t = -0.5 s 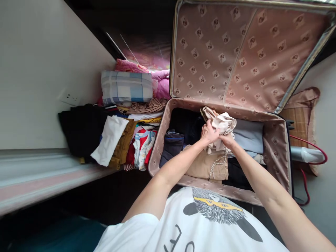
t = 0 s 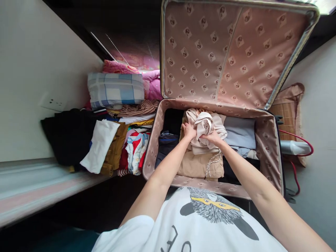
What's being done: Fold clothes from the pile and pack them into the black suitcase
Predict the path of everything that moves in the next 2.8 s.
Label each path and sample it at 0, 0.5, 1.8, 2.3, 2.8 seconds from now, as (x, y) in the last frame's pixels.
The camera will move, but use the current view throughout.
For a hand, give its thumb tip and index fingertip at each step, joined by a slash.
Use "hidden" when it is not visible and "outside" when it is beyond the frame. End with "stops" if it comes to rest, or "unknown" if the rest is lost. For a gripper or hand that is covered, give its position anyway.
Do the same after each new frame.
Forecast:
stack of cream and beige clothes: (204, 130) (203, 129) (213, 128) (143, 102) (94, 97)
left hand: (198, 127)/(190, 123) (191, 125)/(181, 124) (191, 127)/(197, 131) unknown

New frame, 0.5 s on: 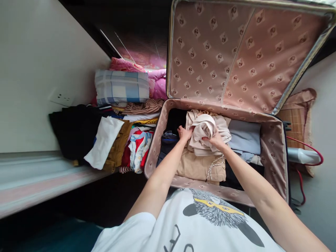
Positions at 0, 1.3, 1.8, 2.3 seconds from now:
stack of cream and beige clothes: (207, 132) (217, 131) (149, 102) (101, 94)
left hand: (194, 127)/(184, 125) (195, 129)/(200, 133) unknown

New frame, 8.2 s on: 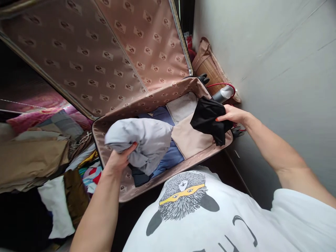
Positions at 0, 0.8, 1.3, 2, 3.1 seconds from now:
light lavender-grey garment: (141, 140) (191, 126) (191, 122) (195, 126) (148, 136)
black garment: (211, 119) (204, 140) (200, 142) (203, 141) (164, 135)
pale pink garment: (192, 139) (192, 139) (192, 139) (192, 139) (184, 130)
left hand: (139, 143)/(136, 140) (187, 124)/(187, 125) (192, 134)/(187, 123) (195, 137)/(193, 129) (155, 143)/(150, 140)
right hand: (216, 122)/(213, 118) (214, 141)/(212, 139) (201, 129)/(198, 125) (209, 131)/(207, 129) (209, 124)/(207, 121)

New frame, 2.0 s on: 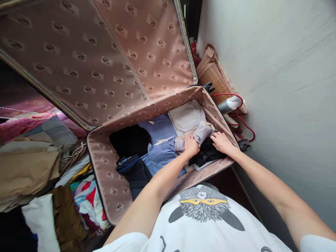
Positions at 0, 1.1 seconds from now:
light lavender-grey garment: (198, 136) (149, 147)
black garment: (207, 152) (166, 145)
left hand: (198, 147)/(196, 138) (156, 154)/(151, 152)
right hand: (214, 142)/(212, 140) (215, 136)/(212, 132)

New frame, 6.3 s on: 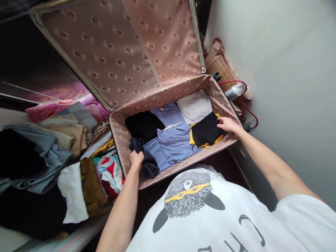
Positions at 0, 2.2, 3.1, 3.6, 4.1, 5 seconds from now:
navy shorts with blue trim: (144, 157) (185, 132) (78, 152) (4, 166) stops
black and yellow garment: (207, 130) (172, 111) (79, 129) (20, 141) stops
periwinkle drawstring trousers: (176, 142) (176, 142) (176, 142) (176, 142) (177, 142) (152, 153)
left hand: (142, 153)/(140, 150) (180, 132)/(177, 128) unknown
right hand: (218, 125)/(217, 120) (224, 136)/(221, 134) (183, 138)/(183, 136) unknown

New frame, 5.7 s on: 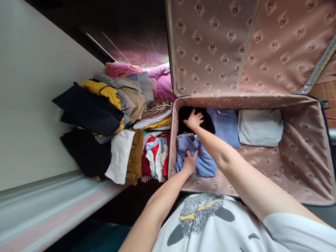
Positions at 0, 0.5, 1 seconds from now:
folded black garment: (195, 121) (207, 120) hidden
left hand: (195, 175)/(196, 150) (194, 175)/(196, 150) (210, 175)/(205, 151)
right hand: (184, 121)/(194, 110) (212, 116)/(211, 112) unknown

